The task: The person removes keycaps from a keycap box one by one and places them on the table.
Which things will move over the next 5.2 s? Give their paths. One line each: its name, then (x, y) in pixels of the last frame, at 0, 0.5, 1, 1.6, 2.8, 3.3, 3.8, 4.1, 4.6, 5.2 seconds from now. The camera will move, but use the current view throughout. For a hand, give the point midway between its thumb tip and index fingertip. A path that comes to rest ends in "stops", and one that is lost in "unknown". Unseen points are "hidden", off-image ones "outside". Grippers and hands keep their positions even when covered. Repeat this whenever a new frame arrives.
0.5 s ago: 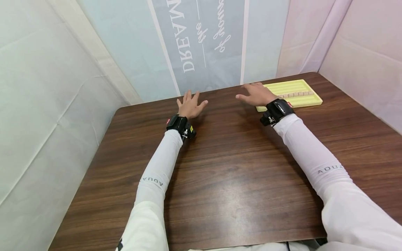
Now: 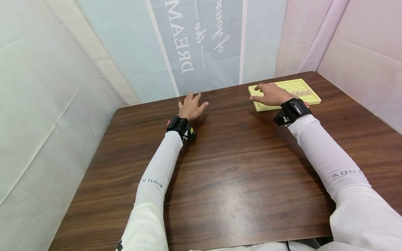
yellow grooved keycap tray: (285, 95) (285, 95) (285, 95) (285, 95) (284, 95) (284, 95) (283, 95) (281, 95) (278, 95) (274, 96)
right hand: (257, 92) (276, 93) (296, 90) (311, 90) (323, 96) (322, 99) (321, 99) (319, 100) (316, 97) (311, 98)

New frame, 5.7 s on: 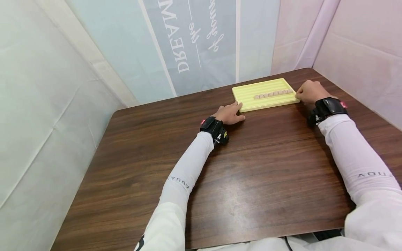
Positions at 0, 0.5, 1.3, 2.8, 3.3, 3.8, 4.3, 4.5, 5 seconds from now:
yellow grooved keycap tray: (266, 95) (262, 95) (255, 97) (247, 101) (245, 101) (242, 103) (240, 104) (238, 104) (236, 106)
right hand: (303, 96) (299, 97) (291, 99) (282, 102) (281, 103) (278, 105) (274, 108) (273, 109) (269, 113)

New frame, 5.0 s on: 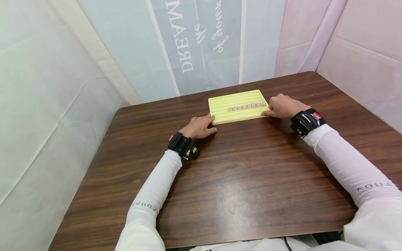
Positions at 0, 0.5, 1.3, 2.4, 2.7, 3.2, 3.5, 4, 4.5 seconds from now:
yellow grooved keycap tray: (239, 107) (237, 108) (233, 112) (229, 115) (228, 116) (227, 118) (227, 119) (226, 121) (225, 122)
right hand: (272, 114) (268, 115) (263, 117) (259, 121) (257, 121) (257, 124) (258, 125) (257, 127) (256, 129)

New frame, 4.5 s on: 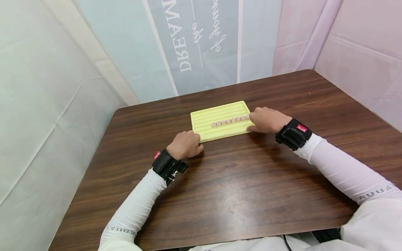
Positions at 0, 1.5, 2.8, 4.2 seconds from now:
left hand: (200, 149) (201, 130) (195, 112) (197, 114)

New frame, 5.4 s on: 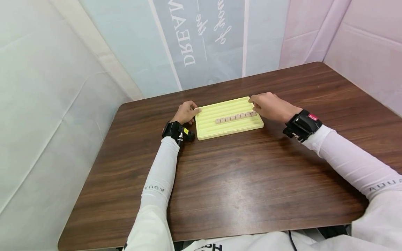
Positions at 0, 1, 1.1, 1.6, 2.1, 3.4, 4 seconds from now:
right hand: (257, 104) (254, 110) (253, 110) (254, 113) (256, 114) (256, 110) (257, 108)

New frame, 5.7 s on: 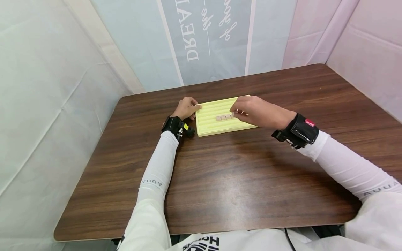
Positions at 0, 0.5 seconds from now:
small pinkish-beige keycap: (233, 114) (220, 122)
right hand: (237, 116) (225, 122)

